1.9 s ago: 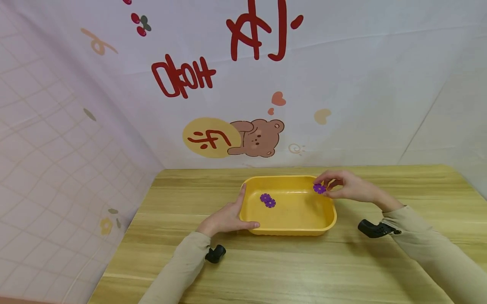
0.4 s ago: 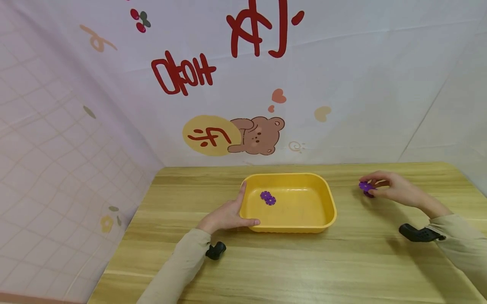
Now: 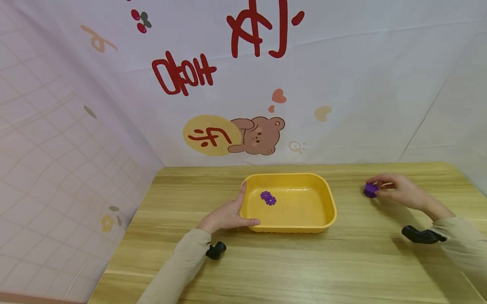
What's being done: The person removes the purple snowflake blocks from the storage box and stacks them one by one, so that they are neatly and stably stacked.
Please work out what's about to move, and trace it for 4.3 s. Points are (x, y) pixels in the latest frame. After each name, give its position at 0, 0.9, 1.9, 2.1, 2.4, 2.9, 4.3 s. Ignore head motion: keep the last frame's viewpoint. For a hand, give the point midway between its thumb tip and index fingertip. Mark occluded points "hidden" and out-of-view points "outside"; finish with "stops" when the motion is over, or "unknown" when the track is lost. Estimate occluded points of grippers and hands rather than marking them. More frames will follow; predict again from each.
right hand: (374, 188) (375, 190) (375, 191) (375, 188) (366, 184) (345, 180) (274, 193)

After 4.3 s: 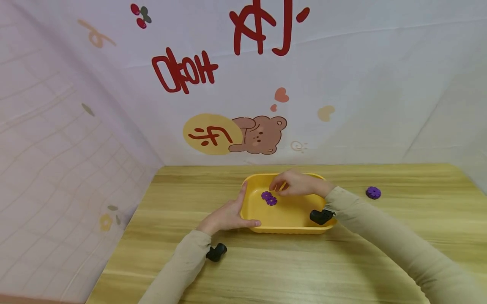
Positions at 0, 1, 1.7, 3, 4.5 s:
purple snowflake block: (266, 196) (267, 197) (268, 201) (278, 190) (338, 187)
right hand: (275, 194) (266, 199) (266, 205) (277, 194) (339, 190)

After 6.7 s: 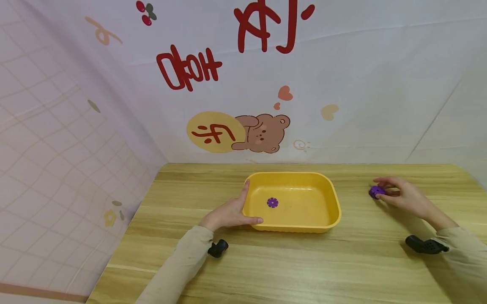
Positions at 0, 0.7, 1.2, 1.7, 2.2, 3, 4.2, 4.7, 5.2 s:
purple snowflake block: (272, 203) (272, 203) (272, 203) (272, 203) (272, 203) (272, 202) (272, 197) (277, 189) (293, 192)
right hand: (378, 189) (369, 178) (341, 169) (305, 174) (283, 192) (272, 204) (271, 200) (277, 192) (292, 195)

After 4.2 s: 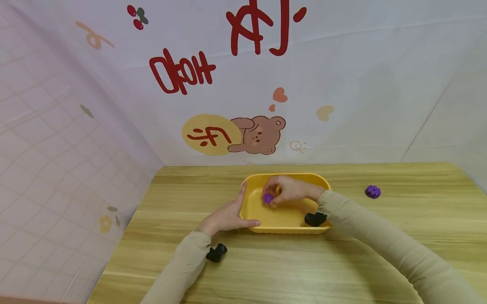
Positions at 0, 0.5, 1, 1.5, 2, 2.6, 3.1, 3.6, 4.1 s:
purple snowflake block: (269, 198) (273, 191) (289, 193) (309, 191) (330, 189) (363, 183) (373, 186) (374, 189) (374, 190)
right hand: (268, 201) (273, 194) (288, 197) (309, 194) (330, 192) (364, 184) (375, 185) (378, 188) (378, 189)

